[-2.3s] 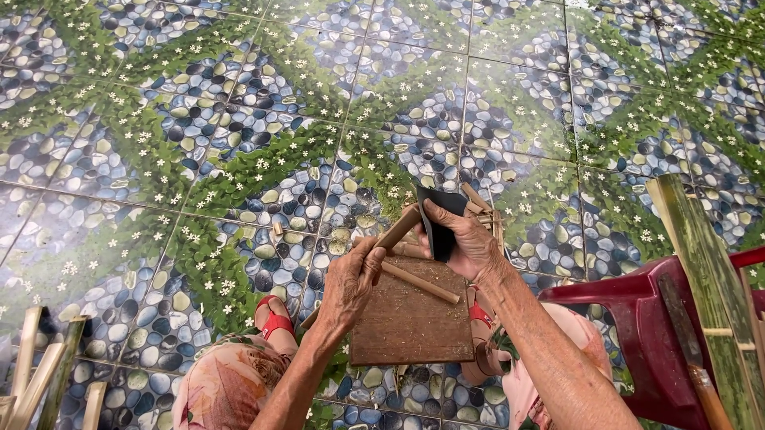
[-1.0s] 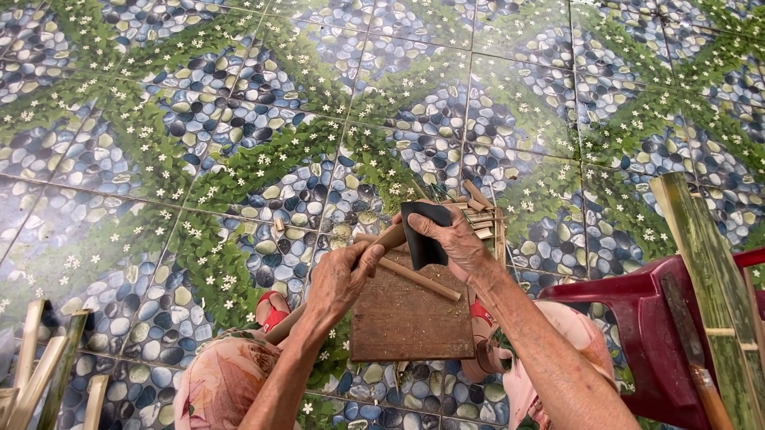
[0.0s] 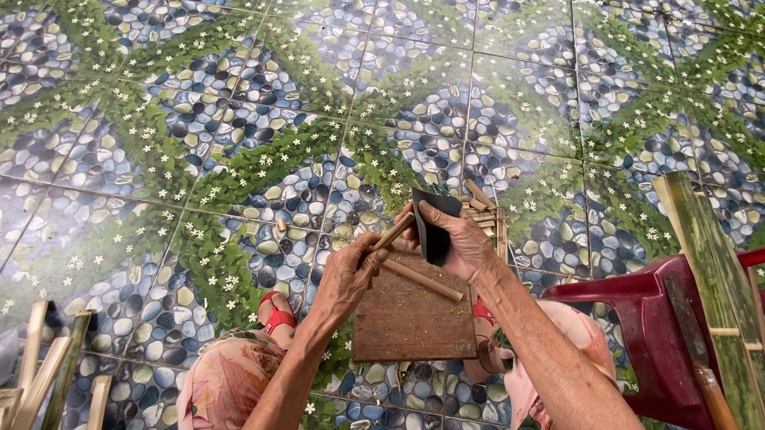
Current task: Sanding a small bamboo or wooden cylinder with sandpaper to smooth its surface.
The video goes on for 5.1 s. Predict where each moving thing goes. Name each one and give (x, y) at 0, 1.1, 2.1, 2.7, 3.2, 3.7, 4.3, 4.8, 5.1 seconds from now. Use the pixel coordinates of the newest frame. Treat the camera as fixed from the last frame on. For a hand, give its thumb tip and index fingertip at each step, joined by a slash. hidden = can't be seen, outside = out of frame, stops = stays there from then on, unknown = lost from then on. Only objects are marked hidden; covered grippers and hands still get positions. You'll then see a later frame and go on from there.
flat brown bamboo strip: (365, 260) (351, 275) (349, 282) (351, 276) (343, 276) (359, 263) (359, 260) (346, 278) (351, 273)
black sandpaper sheet: (435, 225) (435, 241) (433, 239) (428, 235) (424, 236) (425, 221) (428, 226) (422, 228) (423, 233)
left hand: (386, 249)/(387, 253) (383, 249)/(376, 280) (387, 254)/(377, 286) (381, 247)/(375, 277) (377, 246)/(374, 276) (378, 234)/(377, 273) (381, 246)/(377, 249) (383, 252)/(376, 259) (382, 250)/(377, 259)
right hand: (415, 203)/(406, 209) (414, 225)/(389, 226) (411, 227)/(395, 235) (406, 219)/(388, 223) (401, 219)/(387, 219) (407, 197)/(389, 205) (406, 210)/(405, 203) (404, 216)/(406, 212) (404, 218)/(408, 214)

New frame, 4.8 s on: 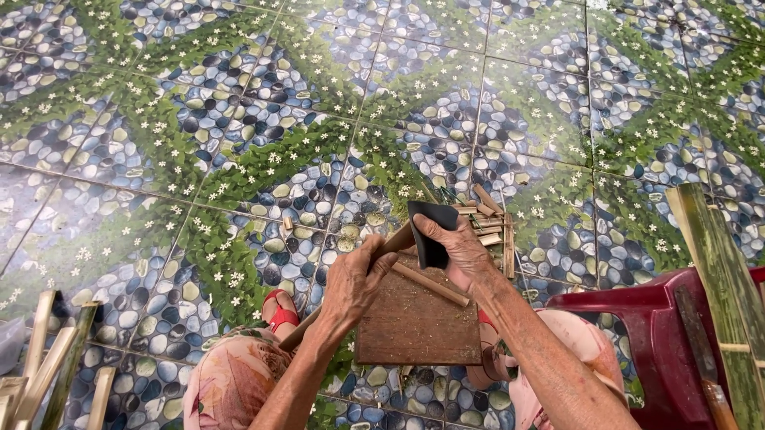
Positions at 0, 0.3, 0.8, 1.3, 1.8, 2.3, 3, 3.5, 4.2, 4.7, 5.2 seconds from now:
flat brown bamboo strip: (354, 279) (359, 275) (362, 276) (358, 280) (369, 262) (366, 268) (379, 285) (375, 278) (376, 279) (374, 277) (361, 261)
left hand: (392, 254)/(385, 262) (391, 253)/(385, 262) (392, 252)/(386, 263) (397, 255)/(388, 269) (391, 248)/(388, 231) (393, 249)/(385, 269) (402, 253)/(412, 272) (398, 248)/(400, 270) (401, 249)/(402, 278) (398, 247)/(396, 277) (366, 227)/(384, 232)
right hand: (414, 219)/(416, 215) (413, 221)/(417, 217) (414, 221)/(417, 217) (414, 215)/(416, 215) (415, 203)/(416, 204) (415, 219)/(420, 214) (421, 212)/(409, 217) (417, 212)/(418, 215) (415, 218)/(410, 219) (413, 220)/(409, 222) (417, 212)/(414, 220)

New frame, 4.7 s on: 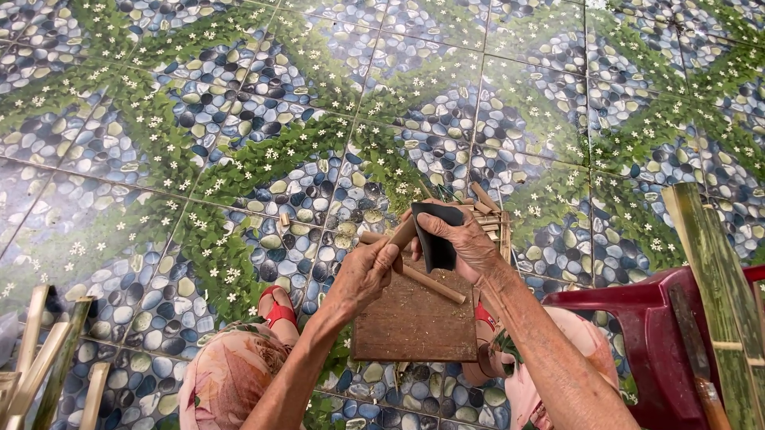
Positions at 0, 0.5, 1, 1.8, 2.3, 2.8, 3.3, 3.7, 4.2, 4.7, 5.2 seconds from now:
flat brown bamboo strip: (372, 274) (359, 257) (335, 252) (352, 236) (380, 260) (372, 267) (370, 265) (377, 273) stops
black sandpaper sheet: (436, 234) (434, 235) (379, 318) (380, 308) (445, 219) (440, 230) (440, 230) (438, 224) (441, 228) (440, 222) (440, 228)
left hand: (396, 243)/(394, 274) (364, 223)/(382, 228) (298, 207)/(306, 191) (348, 228)/(351, 222) (386, 253)/(393, 259) (385, 255)/(392, 257) (384, 254)/(393, 263) (392, 259)/(395, 263) (386, 253)/(395, 261) stops
right hand: (412, 216)/(407, 218) (415, 208)/(413, 216) (360, 310)/(359, 300) (361, 302)/(369, 310) (416, 202)/(417, 187) (418, 208)/(418, 205) (404, 211)/(404, 204) (418, 205)/(412, 212) stops

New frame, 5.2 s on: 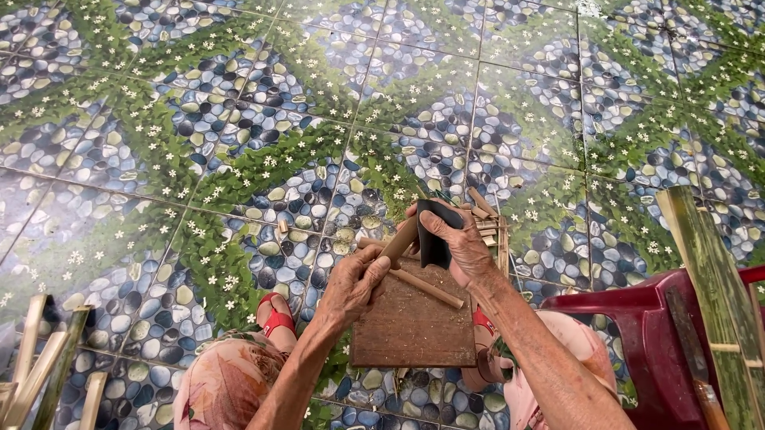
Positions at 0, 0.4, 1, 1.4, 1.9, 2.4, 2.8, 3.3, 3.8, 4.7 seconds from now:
flat brown bamboo strip: (372, 276) (359, 287) (370, 260) (368, 275) (343, 256) (332, 264) (334, 262) (353, 277) (367, 292) (379, 293)
black sandpaper sheet: (436, 232) (436, 226) (445, 217) (419, 231) (370, 281) (364, 289) (363, 287) (422, 222) (422, 226) (422, 218)
left hand: (387, 256)/(395, 268) (391, 262)/(390, 264) (377, 251)/(388, 260) (377, 255)/(382, 253) (321, 230)/(323, 223) (282, 218)/(296, 211) (311, 225)/(318, 213) (366, 246)/(373, 253) (387, 253)/(394, 261) (400, 256)/(408, 263)
right hand: (418, 213)/(408, 215) (421, 205)/(419, 207) (421, 211)/(416, 201) (392, 227)/(395, 222) (356, 302)/(346, 275) (347, 309)/(342, 299) (346, 306)/(338, 297) (402, 211)/(399, 202) (405, 214)/(406, 209) (408, 202)/(398, 213)

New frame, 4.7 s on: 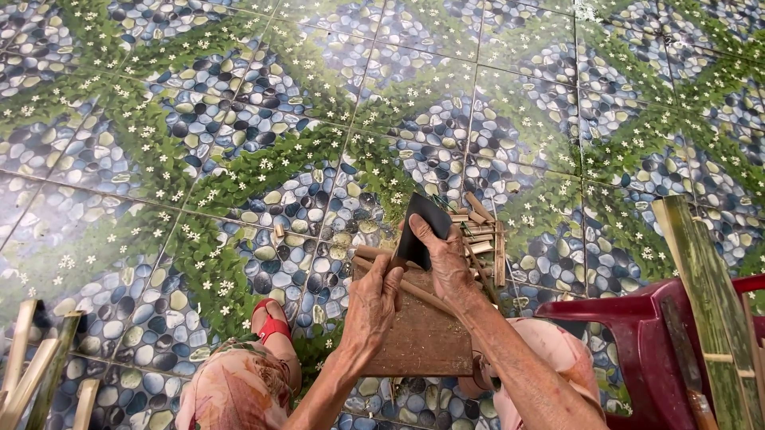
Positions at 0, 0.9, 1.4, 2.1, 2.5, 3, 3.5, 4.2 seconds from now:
flat brown bamboo strip: (378, 305) (371, 295) (378, 307) (368, 301) (355, 298) (326, 293) (318, 295) (314, 296)
black sandpaper sheet: (422, 229) (417, 232) (423, 228) (422, 233) (427, 224) (425, 238) (426, 244) (424, 250)
left hand: (399, 268)/(407, 274) (389, 264)/(397, 272) (397, 267)/(402, 273) (391, 271)/(400, 279) (379, 270)/(381, 272) (374, 272)/(372, 259) (367, 279)/(366, 271) (365, 280)/(362, 275)
right hand: (408, 213)/(398, 224) (391, 222)/(394, 211) (414, 217)/(412, 217) (398, 223)/(405, 216) (411, 213)/(409, 215) (402, 236)/(404, 221) (414, 248)/(412, 242) (406, 253)/(406, 249)

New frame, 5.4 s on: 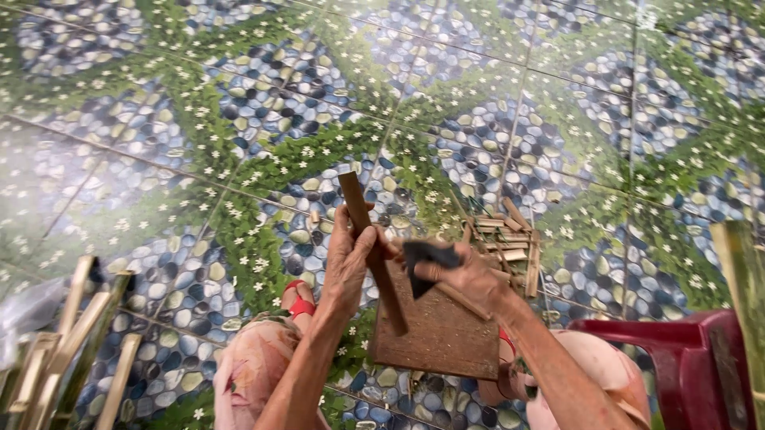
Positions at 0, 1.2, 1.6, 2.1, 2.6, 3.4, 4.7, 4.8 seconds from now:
flat brown bamboo strip: (372, 251) (379, 269) (374, 265) (379, 272) (396, 283) (420, 280) (429, 290) (427, 291)
black sandpaper sheet: (428, 264) (402, 312) (413, 300) (405, 302) (463, 231) (477, 223) stops
left hand: (372, 226)/(370, 205) (336, 213)/(362, 202) (336, 214)/(329, 214) (335, 208)/(352, 204) (413, 255)/(415, 266) (433, 271)/(435, 270) (445, 279)/(447, 268) (442, 284)/(443, 268)
right hand: (410, 272)/(407, 261) (388, 308)/(397, 321) (391, 300)/(400, 322) (383, 301)/(399, 323) (451, 223)/(449, 213) (463, 211)/(467, 204) (473, 211)/(485, 204) (476, 211)/(501, 219)

